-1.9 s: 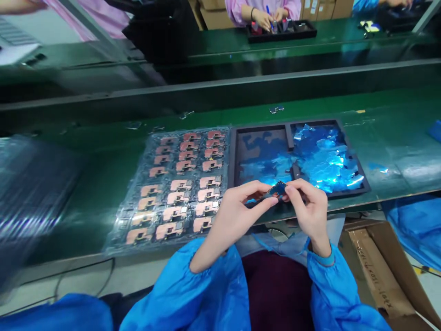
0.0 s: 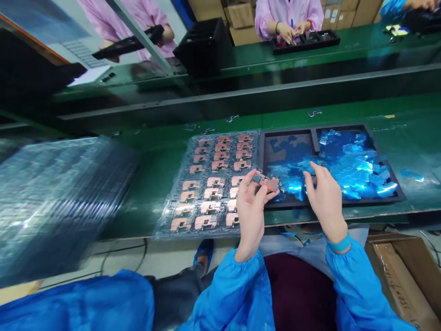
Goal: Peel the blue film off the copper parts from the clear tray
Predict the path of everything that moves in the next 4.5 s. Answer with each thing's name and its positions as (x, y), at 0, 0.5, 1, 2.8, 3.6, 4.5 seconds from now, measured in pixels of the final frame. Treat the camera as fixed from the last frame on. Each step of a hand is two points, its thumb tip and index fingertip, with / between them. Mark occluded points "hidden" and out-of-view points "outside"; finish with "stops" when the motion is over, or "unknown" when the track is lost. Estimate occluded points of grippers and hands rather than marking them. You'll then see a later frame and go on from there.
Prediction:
copper part: (269, 183) (276, 186) (264, 199) hidden (180, 224) (180, 224)
copper part: hidden hidden hidden (337, 105) (313, 192) (294, 201)
blue film piece: hidden hidden hidden (338, 106) (312, 191) (294, 201)
left hand: (267, 184)/(256, 171) (275, 186)/(268, 179) (247, 192)/(247, 183) (339, 114)/(336, 109) (305, 199)/(299, 194) (298, 212)/(292, 203)
right hand: (308, 175)/(308, 166) (282, 190)/(279, 190) (284, 198)/(276, 197) (321, 196)/(314, 189) (326, 182)/(312, 194) (304, 199)/(298, 192)

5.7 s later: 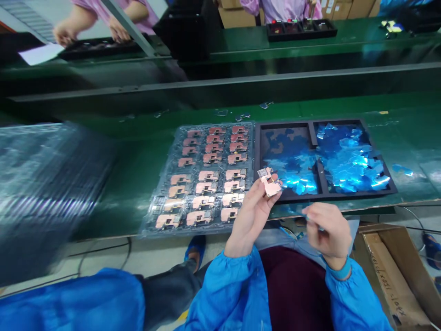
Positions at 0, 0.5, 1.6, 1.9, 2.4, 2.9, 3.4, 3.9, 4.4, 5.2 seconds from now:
copper part: (269, 181) (276, 186) (197, 183) (172, 204) stops
copper part: hidden hidden hidden hidden hidden hidden (308, 154) (305, 182) (303, 188) (265, 172)
blue film piece: hidden hidden hidden hidden hidden hidden (309, 151) (305, 182) (299, 200) (310, 197)
left hand: (268, 181)/(270, 177) (274, 189)/(268, 187) (196, 189)/(194, 185) (165, 196)/(171, 196) (178, 178)/(185, 178) unknown
right hand: (309, 215)/(303, 215) (281, 183)/(282, 179) (290, 200)/(285, 191) (290, 197)/(284, 190) (302, 191)/(295, 187) (311, 188)/(303, 183) (312, 164)/(314, 154) (319, 178)/(306, 176) (310, 190)/(302, 185) (309, 203)/(303, 202)

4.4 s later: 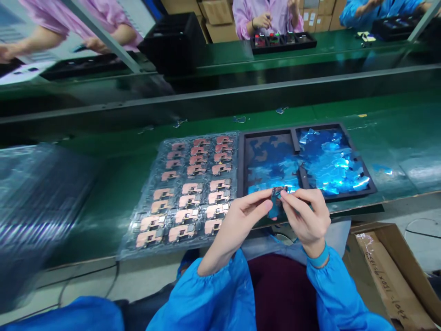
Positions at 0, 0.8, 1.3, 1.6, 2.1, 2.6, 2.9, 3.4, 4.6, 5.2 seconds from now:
copper part: (279, 196) (245, 182) (252, 186) (254, 192) (254, 202) (150, 200) (158, 206) hidden (157, 207) (157, 207)
blue film piece: (275, 208) (286, 204) hidden hidden hidden hidden hidden hidden hidden hidden
left hand: (275, 200)/(278, 190) (244, 180)/(247, 176) (250, 189)/(242, 182) (253, 191)/(244, 187) (250, 189)/(247, 196) (143, 194)/(155, 188) (162, 198)/(166, 199) (247, 120)/(250, 119) (297, 193)/(299, 188) (286, 202)/(288, 193)
right hand: (286, 197)/(276, 193) (286, 210)/(279, 210) (261, 190)/(264, 183) (261, 194)/(259, 198) (259, 201)/(259, 211) (258, 207)/(252, 207) (271, 203)/(264, 204) (291, 190)/(281, 187) (308, 184)/(303, 189) (298, 193)/(295, 181)

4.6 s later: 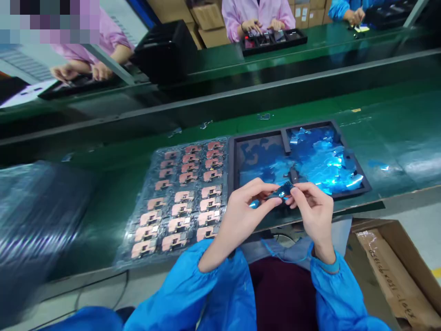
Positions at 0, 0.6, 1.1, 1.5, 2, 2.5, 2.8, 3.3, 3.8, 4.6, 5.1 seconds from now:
copper part: (283, 192) (274, 200) (269, 208) (255, 198) (236, 190) (242, 196) (248, 198) (132, 204) (147, 203) stops
copper part: hidden hidden hidden hidden hidden hidden hidden hidden hidden (292, 104) (269, 180)
blue film piece: (283, 192) (275, 199) (267, 221) (259, 210) (272, 174) hidden hidden hidden hidden hidden hidden
left hand: (282, 198)/(283, 193) (269, 209)/(273, 199) (262, 215)/(265, 208) (254, 198)/(262, 194) (236, 191)/(238, 188) (243, 198)/(239, 200) (251, 204)/(245, 206) (148, 199)/(151, 196) (147, 197)/(154, 193) (296, 109)/(294, 107) (266, 182)/(271, 172)
right hand: (292, 189)/(289, 194) (281, 199)/(275, 187) (275, 212)/(265, 210) (272, 228)/(261, 228) (277, 180)/(273, 176) (255, 197)/(250, 194) (244, 201)/(249, 201) (260, 200)/(257, 184) (265, 194)/(261, 188) (282, 191)/(272, 189) (281, 183)/(277, 181)

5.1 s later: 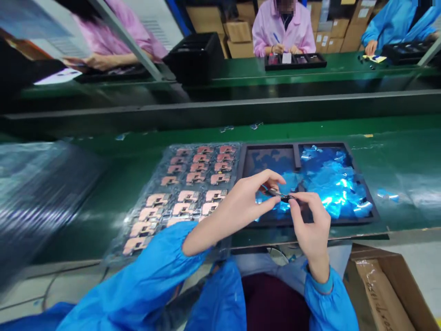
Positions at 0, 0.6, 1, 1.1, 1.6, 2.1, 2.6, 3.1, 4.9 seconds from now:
copper part: (281, 196) (272, 212) (269, 212) (266, 213) (262, 213) (247, 202) (246, 208) (245, 214) (167, 181)
blue film piece: (283, 197) (264, 215) (261, 214) (258, 217) (251, 230) (284, 205) hidden hidden hidden
left hand: (279, 198)/(285, 189) (260, 222)/(263, 221) (260, 223)/(261, 218) (260, 225)/(262, 218) (247, 222)/(254, 209) (234, 208)/(237, 198) unknown
right hand: (292, 201)/(288, 198) (269, 219)/(267, 221) (270, 216)/(263, 209) (270, 217)/(261, 212) (263, 235)/(246, 235) (283, 210)/(278, 206) unknown

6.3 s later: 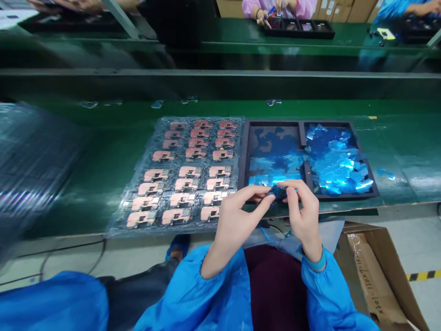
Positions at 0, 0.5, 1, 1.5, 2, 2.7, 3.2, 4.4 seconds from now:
copper part: (278, 192) (276, 194) (264, 187) (248, 176) (263, 185) (169, 136) hidden (216, 128)
blue film piece: (278, 191) (275, 202) (266, 198) (295, 173) hidden hidden hidden hidden
left hand: (271, 196)/(272, 194) (272, 203)/(273, 195) (262, 188)/(265, 182) (246, 179)/(245, 173) (258, 191)/(261, 184) (158, 138)/(171, 132) unknown
right hand: (289, 191)/(279, 190) (285, 193)/(276, 186) (282, 207)/(269, 204) (296, 179)/(292, 175) (258, 187)/(262, 189) (271, 197)/(271, 181) (278, 198)/(273, 190) (308, 166)/(312, 157)

